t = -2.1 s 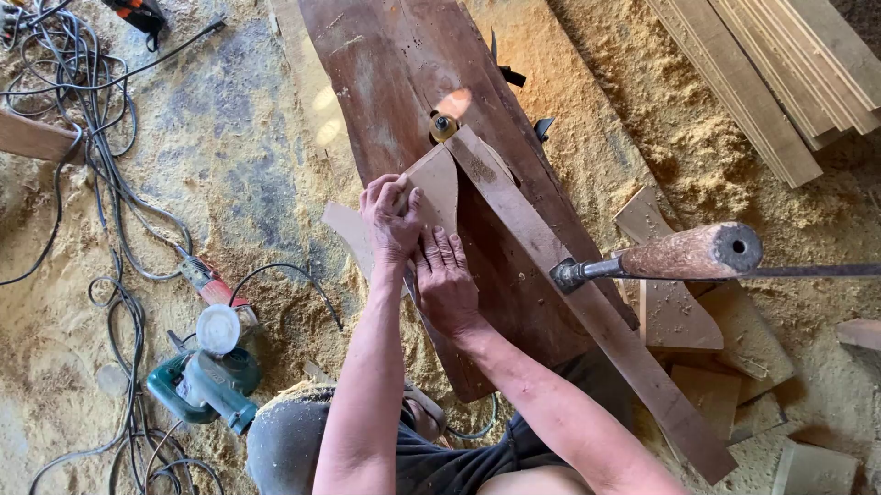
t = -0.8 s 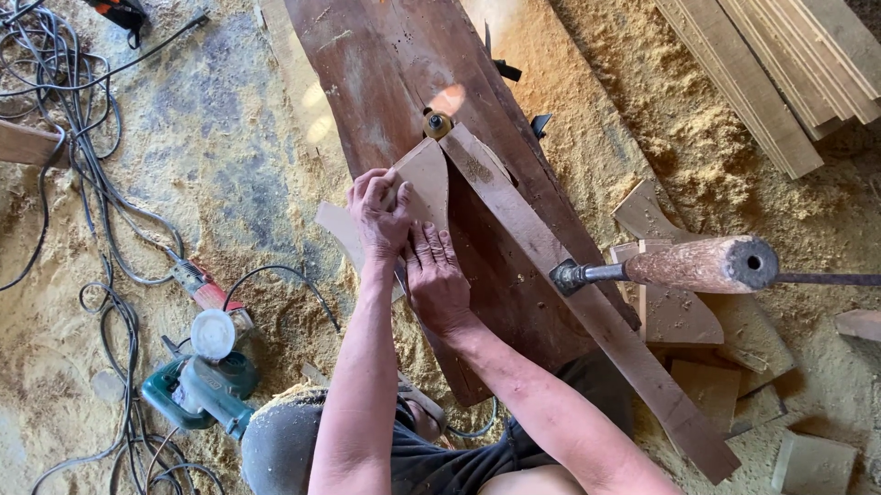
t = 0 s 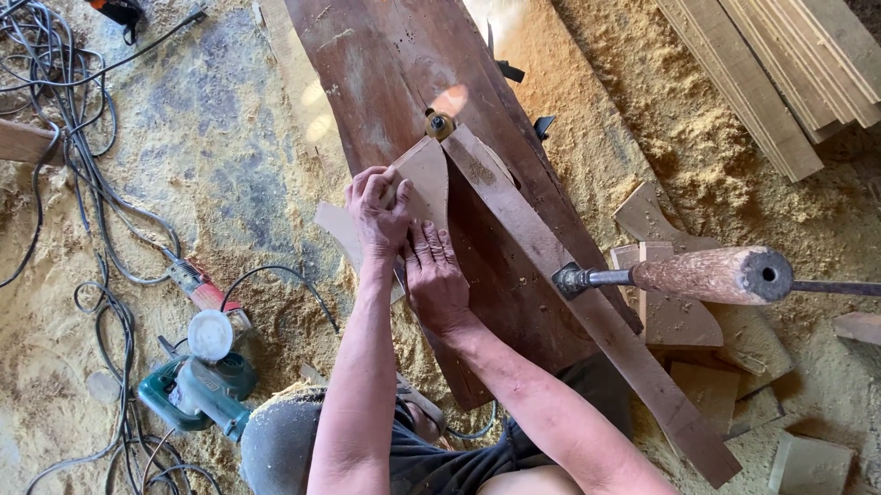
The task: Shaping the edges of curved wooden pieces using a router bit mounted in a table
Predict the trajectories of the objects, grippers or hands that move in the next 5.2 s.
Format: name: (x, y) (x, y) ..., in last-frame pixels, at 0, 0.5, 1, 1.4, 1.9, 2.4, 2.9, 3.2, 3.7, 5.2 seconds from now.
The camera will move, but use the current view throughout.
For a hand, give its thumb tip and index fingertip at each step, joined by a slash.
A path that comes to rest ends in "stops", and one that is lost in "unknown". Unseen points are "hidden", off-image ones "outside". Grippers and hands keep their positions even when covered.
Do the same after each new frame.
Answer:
curved wooden piece: (421, 209) (420, 206) (420, 204) (421, 203) (422, 200) (420, 197) (418, 192) (417, 189) (418, 185) (423, 178)
left hand: (409, 181)/(396, 178) (409, 178)/(396, 175) (407, 176)/(394, 173) (408, 175)/(394, 172) (407, 173)/(394, 171) (406, 168)/(393, 167) (402, 165)/(389, 162) (402, 161)/(389, 158) (401, 158)/(388, 153) (398, 155)/(389, 150)
right hand: (407, 262)/(402, 238) (411, 260)/(402, 236) (413, 258)/(402, 235) (413, 258)/(401, 234) (409, 253)/(401, 231) (407, 247)/(399, 225) (407, 243)/(397, 221) (403, 237)/(396, 218) (404, 232)/(401, 217) (418, 220)/(419, 215)

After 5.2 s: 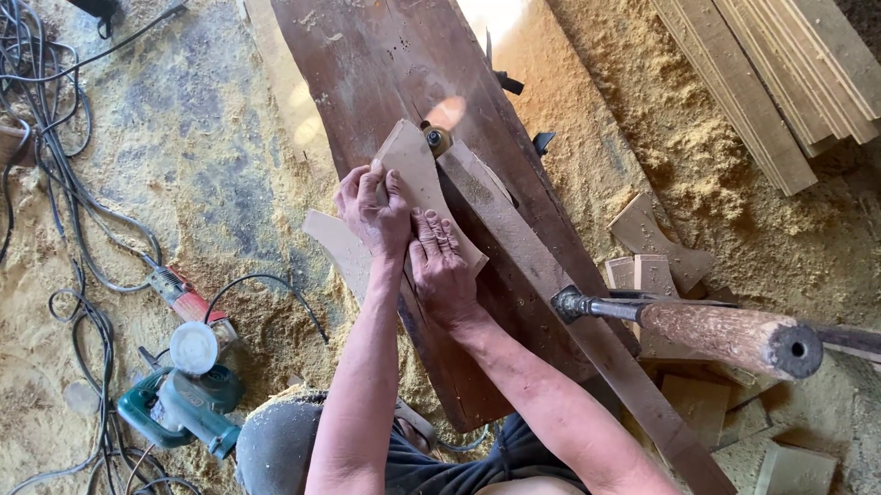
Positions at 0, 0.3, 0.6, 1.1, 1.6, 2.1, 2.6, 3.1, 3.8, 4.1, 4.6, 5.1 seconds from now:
curved wooden piece: (418, 198) (418, 197) (420, 194) (418, 192) (418, 189) (416, 184) (414, 178) (414, 173) (410, 166) (409, 162) (407, 157) (404, 149)
left hand: (392, 172)/(383, 166) (392, 172)/(382, 165) (390, 171)/(381, 162) (388, 169)/(380, 160) (384, 166)/(377, 156) (383, 162)/(377, 152) (380, 156)/(373, 147) (380, 150)/(376, 140) (377, 141)/(373, 132) (376, 137)/(372, 128) (376, 130)/(372, 120) (375, 123)/(373, 115)
right hand: (414, 243)/(415, 238) (414, 241)/(415, 236) (414, 239)/(414, 234) (415, 238)/(415, 231) (416, 235)/(414, 228) (414, 231)/(413, 224) (411, 225)/(411, 218) (409, 217)/(409, 211) (405, 211)/(405, 203) (402, 207)/(401, 200) (398, 201)/(399, 196) (393, 194)/(395, 187)

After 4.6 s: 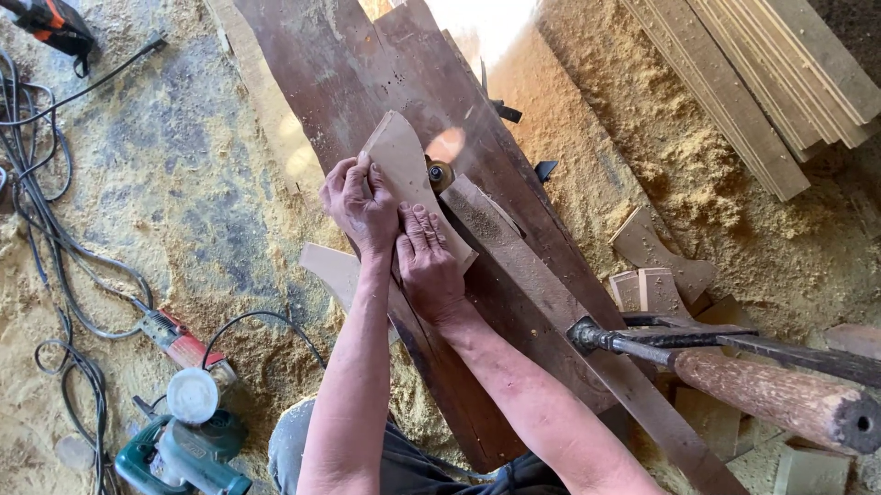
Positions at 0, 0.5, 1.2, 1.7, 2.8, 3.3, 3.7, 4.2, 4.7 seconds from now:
curved wooden piece: (407, 191) (405, 183) (403, 177) (404, 173) (400, 159) (399, 151) (398, 146) (394, 139) (391, 133)
left hand: (374, 164)/(369, 155) (372, 157)/(370, 150) (373, 149)/(368, 141) (373, 142)/(368, 132) (368, 127)/(365, 118) (367, 119)/(365, 108) (366, 114)/(362, 104) (362, 109)/(358, 98) (361, 102)/(359, 91)
right hand: (402, 238)/(402, 232) (397, 231)/(398, 223) (395, 223)/(395, 215) (394, 220)/(396, 213) (391, 204)/(391, 198) (389, 194)/(389, 192) (387, 189)/(387, 185) (381, 179)/(381, 178) (378, 176)/(378, 171)

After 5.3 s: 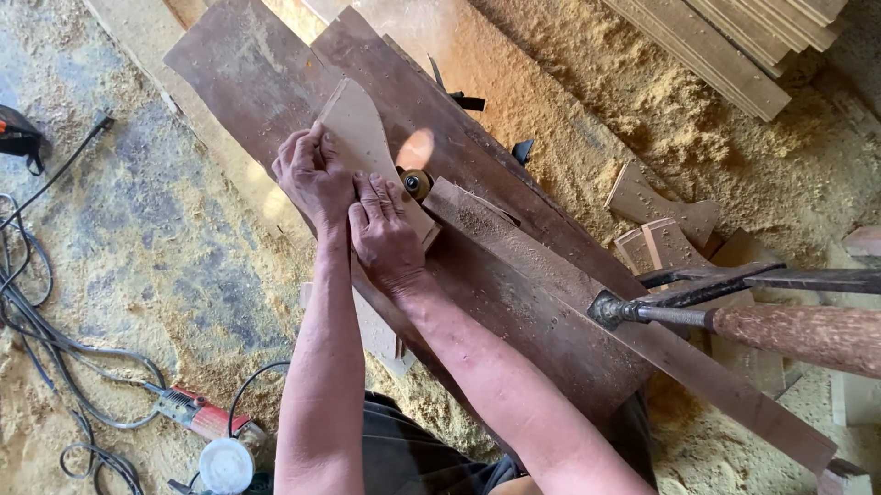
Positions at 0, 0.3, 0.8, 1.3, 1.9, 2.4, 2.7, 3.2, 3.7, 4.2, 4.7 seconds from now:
curved wooden piece: (363, 161) (364, 158) (361, 149) (359, 138) (357, 131) (354, 124) (353, 122) (350, 116) (349, 115) (345, 109) (273, 166)
left hand: (328, 132)/(323, 124) (330, 130)/(324, 121) (327, 121)/(323, 112) (328, 110)/(323, 101) (328, 101)/(323, 92) (328, 94)/(324, 86) (328, 90)/(322, 82) (323, 85)/(319, 76) (319, 83)/(320, 77) (310, 77)/(314, 68) (231, 150)/(214, 142)
right hand: (360, 208)/(358, 202) (360, 207)/(359, 201) (354, 193)/(354, 191) (350, 183)/(350, 182) (347, 174)/(348, 175) (343, 168)/(344, 167) (341, 166)/(343, 166) (338, 160)/(339, 159) (337, 155)/(335, 153) (329, 144)/(331, 143) (271, 208)/(263, 202)

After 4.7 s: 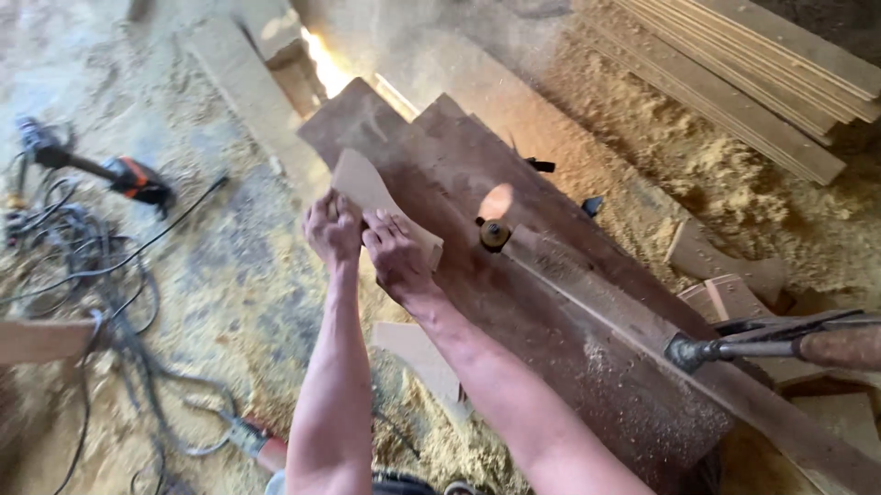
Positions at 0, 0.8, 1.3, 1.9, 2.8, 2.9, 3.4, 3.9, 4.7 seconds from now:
curved wooden piece: (376, 210) (319, 444) outside outside (291, 468) (281, 477) (276, 477) (283, 477) (284, 445)
left hand: (343, 197)/(330, 191) (250, 385)/(270, 375) outside (235, 434)/(238, 426) (244, 388)/(267, 373) (236, 394)/(253, 385) (203, 415)/(254, 388) (198, 417)/(251, 396) (229, 395)/(272, 380)
right hand: (375, 242)/(369, 237) outside outside outside outside outside outside outside (309, 484)/outside

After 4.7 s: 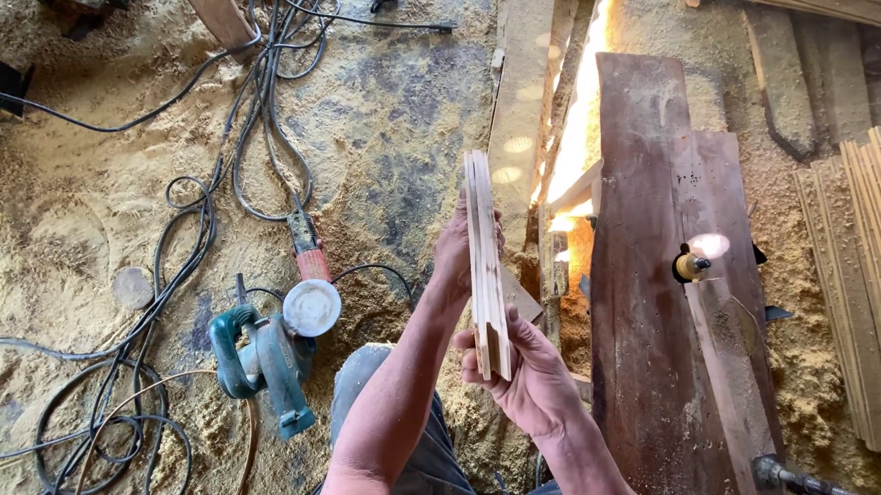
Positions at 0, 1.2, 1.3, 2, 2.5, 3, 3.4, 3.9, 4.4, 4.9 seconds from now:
curved wooden piece: (486, 268) (481, 270) (482, 266) (493, 292) (608, 387) (676, 418) (669, 376) (672, 339) (675, 323) (676, 316)
left hand: (464, 194)/(494, 213) (481, 210)/(497, 211) (480, 211)/(489, 202) (473, 195)/(509, 218) (604, 323)/(596, 322) (672, 360)/(674, 352) (671, 331)/(665, 324) (670, 294)/(673, 289) (680, 279)/(674, 275) (680, 272)/(673, 268)
right hand: (514, 314)/(476, 316) (508, 319)/(466, 321) (513, 315)/(472, 321) (516, 355)/(487, 351) (621, 468)/(610, 445) (692, 487)/(723, 465) (634, 418)/(645, 391) (627, 362)/(642, 340) (630, 343)/(646, 323) (634, 339)/(648, 315)

